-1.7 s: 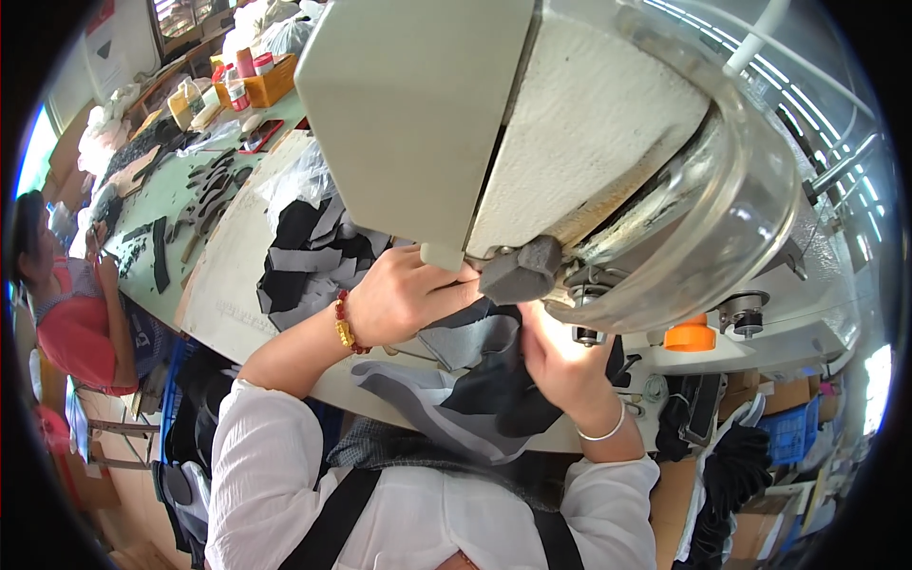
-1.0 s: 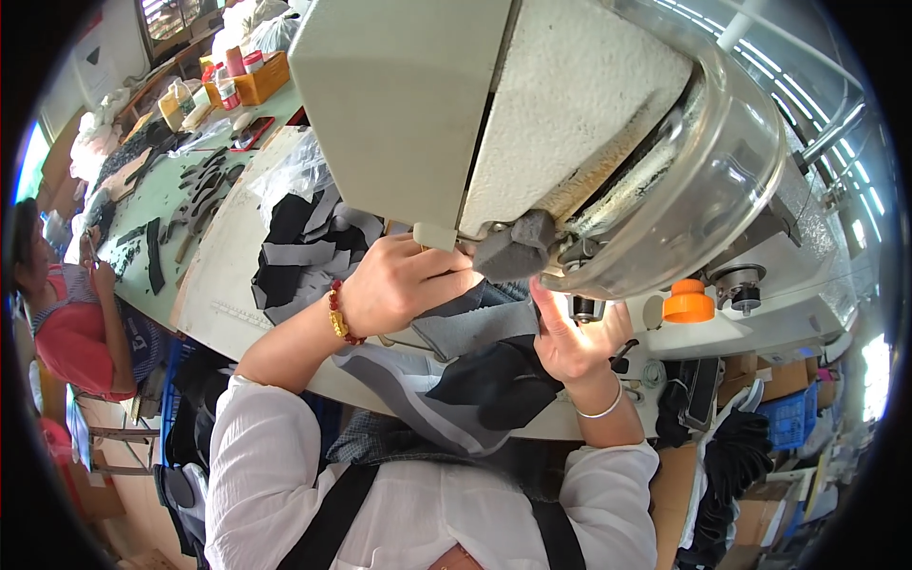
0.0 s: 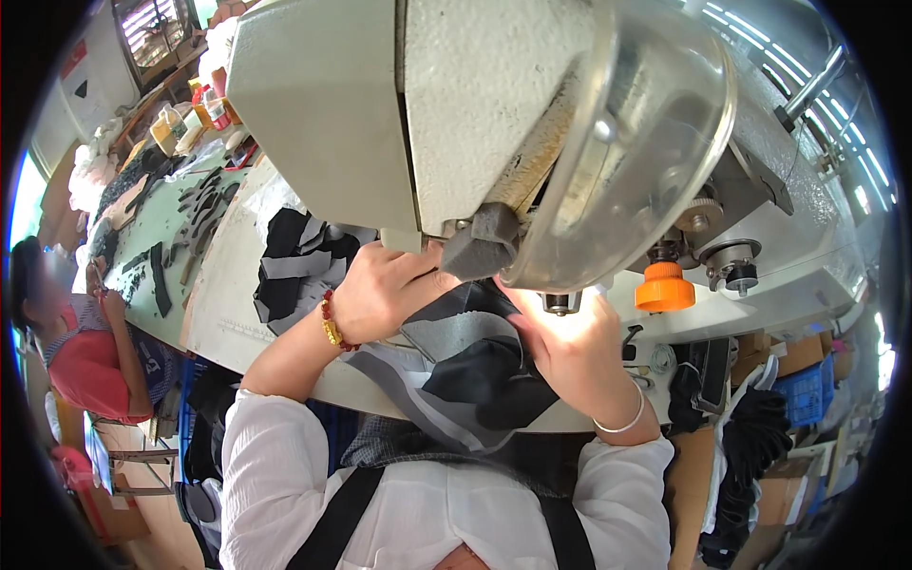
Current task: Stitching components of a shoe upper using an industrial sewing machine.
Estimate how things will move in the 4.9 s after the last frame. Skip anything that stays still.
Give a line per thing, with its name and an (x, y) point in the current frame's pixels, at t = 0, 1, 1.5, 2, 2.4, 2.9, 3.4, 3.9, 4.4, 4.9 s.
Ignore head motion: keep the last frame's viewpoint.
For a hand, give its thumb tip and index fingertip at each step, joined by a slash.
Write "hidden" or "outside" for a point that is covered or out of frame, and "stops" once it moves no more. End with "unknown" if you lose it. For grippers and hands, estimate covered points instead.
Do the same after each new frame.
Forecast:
black and grey shoe upper: (473, 376) (496, 372) (485, 377) (489, 380) (493, 379) (485, 380) (495, 370) (506, 377) (505, 369) (495, 359)
grey fabric strip: (456, 332) (480, 328) (474, 331) (470, 333) (470, 330) (457, 333) (405, 340) (447, 386) (452, 365) (426, 341)
left hand: (434, 282)/(447, 266) (449, 291)/(464, 282) (449, 293)/(468, 279) (449, 293)/(461, 285) (447, 290)/(449, 284) (416, 326)/(452, 290) (424, 301)/(436, 274) (447, 327)/(453, 317) (447, 304)/(455, 297) (425, 302)/(439, 288)
right hand: (514, 325)/(509, 291) (863, 285)/(862, 277) (556, 343)/(542, 301) (518, 296)/(499, 275) (525, 291)/(518, 277) (533, 332)/(541, 324) (509, 309)/(516, 301) (513, 317)/(528, 316) (512, 314)/(520, 302) (523, 306)/(529, 294)

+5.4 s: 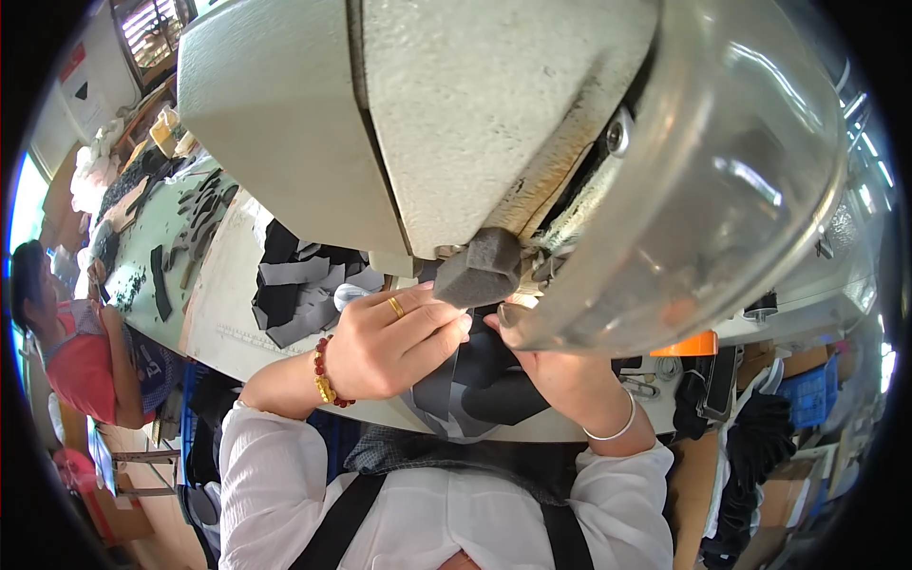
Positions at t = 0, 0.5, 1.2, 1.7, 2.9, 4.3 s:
black and grey shoe upper: (492, 379) (488, 355) (482, 351) (484, 336) (554, 291) (626, 288)
grey fabric strip: (435, 388) (438, 357) (422, 353) (430, 338) (473, 317) (461, 253)
left hand: (456, 338)/(460, 323) (437, 317)/(438, 307) (431, 320)/(449, 296) (426, 300)/(438, 278) (524, 321)/(548, 292) (501, 244)/(552, 235)
right hand: (516, 345)/(517, 337) (512, 288)/(521, 270) (522, 329)/(533, 335) (521, 307)/(522, 294) (526, 350)/(496, 300) (536, 309)/(527, 282)

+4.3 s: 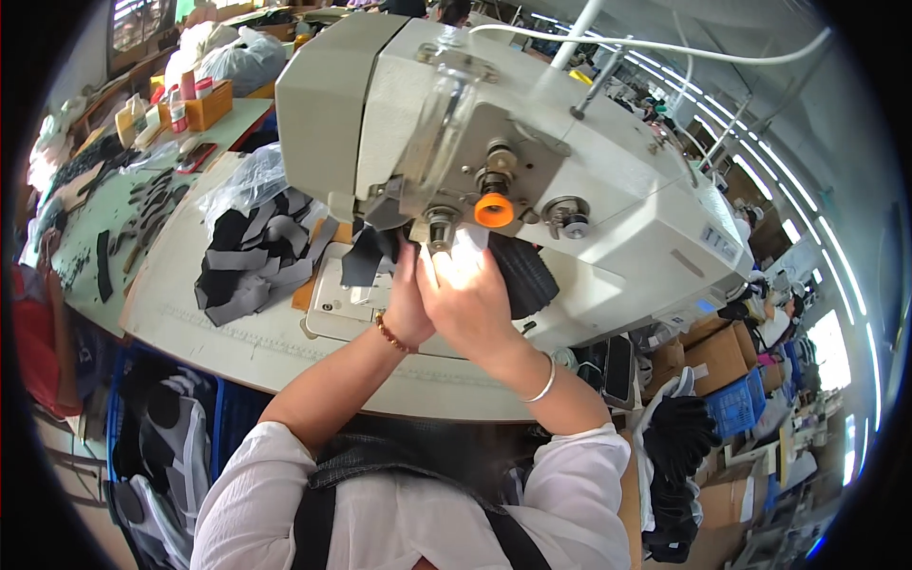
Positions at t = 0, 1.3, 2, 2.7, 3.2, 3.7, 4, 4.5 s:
black and grey shoe upper: (506, 271) (452, 289) (462, 300) (444, 305) (382, 303) (386, 304) (387, 307) (371, 304)
grey fabric strip: (378, 245) (365, 283) (360, 291) (359, 309) (327, 276) (349, 306) (352, 310) (330, 273)
left hand: (409, 239)/(449, 235) (366, 265)/(382, 268) (347, 259)/(358, 247) (343, 277)/(356, 265) (357, 260)/(361, 249) (334, 274)/(367, 267) (338, 286)/(364, 270) (351, 268)/(364, 242)
right hand: (433, 283)/(426, 260) (394, 305)/(393, 286) (390, 313)/(389, 301) (388, 300)/(387, 282) (382, 306)/(383, 292) (385, 314)/(383, 290) (384, 309)/(383, 290) (395, 310)/(388, 282)

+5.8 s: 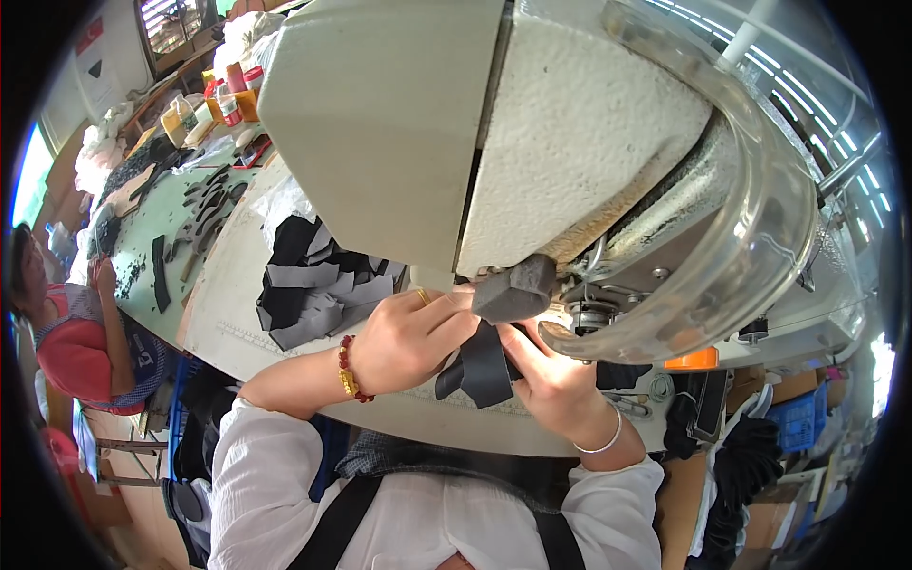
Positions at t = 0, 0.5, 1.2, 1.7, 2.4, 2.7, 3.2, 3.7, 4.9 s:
black and grey shoe upper: (499, 359) (505, 354) (488, 376) (494, 361) (518, 364) (515, 362) (507, 355) (508, 359) (499, 372)
grey fabric strip: (484, 368) (495, 361) (449, 341) (447, 348) (489, 372) (476, 368) (446, 350) (466, 354) (468, 369)
left hand: (452, 334)/(463, 321) (454, 331)/(464, 319) (452, 298)/(461, 287) (427, 312)/(457, 295) (462, 338)/(476, 328) (452, 335)/(468, 327) (426, 312)/(454, 301) (441, 315)/(470, 302) (463, 347)/(476, 338)
right hand: (525, 362)/(497, 317) (536, 350)/(501, 316) (502, 336)/(490, 327) (508, 333)/(486, 318) (518, 360)/(519, 339) (535, 340)/(509, 319) (531, 334)/(535, 326) (542, 324)/(512, 310) (527, 363)/(512, 355)

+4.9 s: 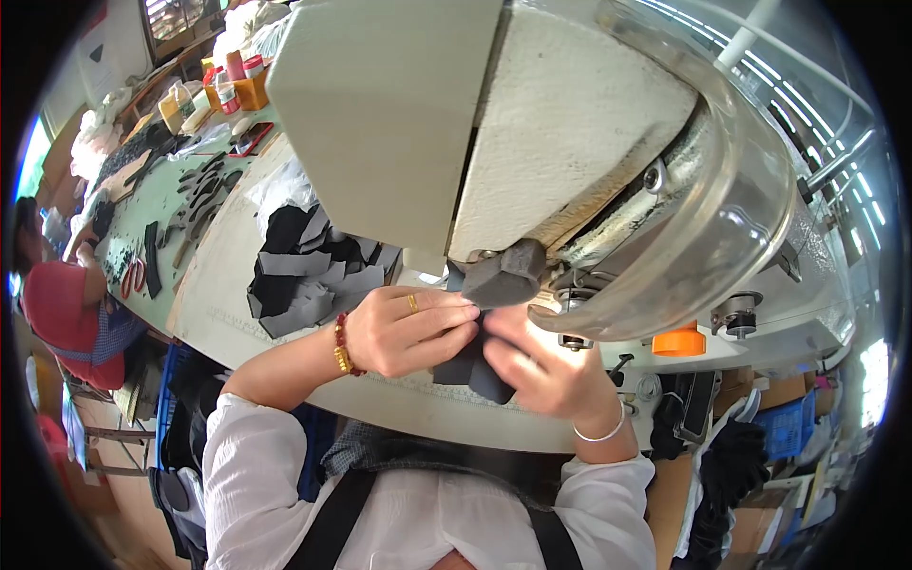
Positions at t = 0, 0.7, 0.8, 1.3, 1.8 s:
black and grey shoe upper: (487, 363) (488, 346) (489, 345) (496, 335) (490, 337)
grey fabric strip: (456, 359) (458, 364) (458, 360) (457, 339) (453, 333)
left hand: (452, 337)/(465, 328) (449, 332)/(465, 323) (451, 325)/(466, 318) (442, 320)/(451, 315) (426, 321)/(449, 313)
right hand: (516, 356)/(501, 347) (545, 333)/(533, 318) (545, 332)/(533, 318) (561, 310)/(541, 302) (543, 311)/(525, 311)

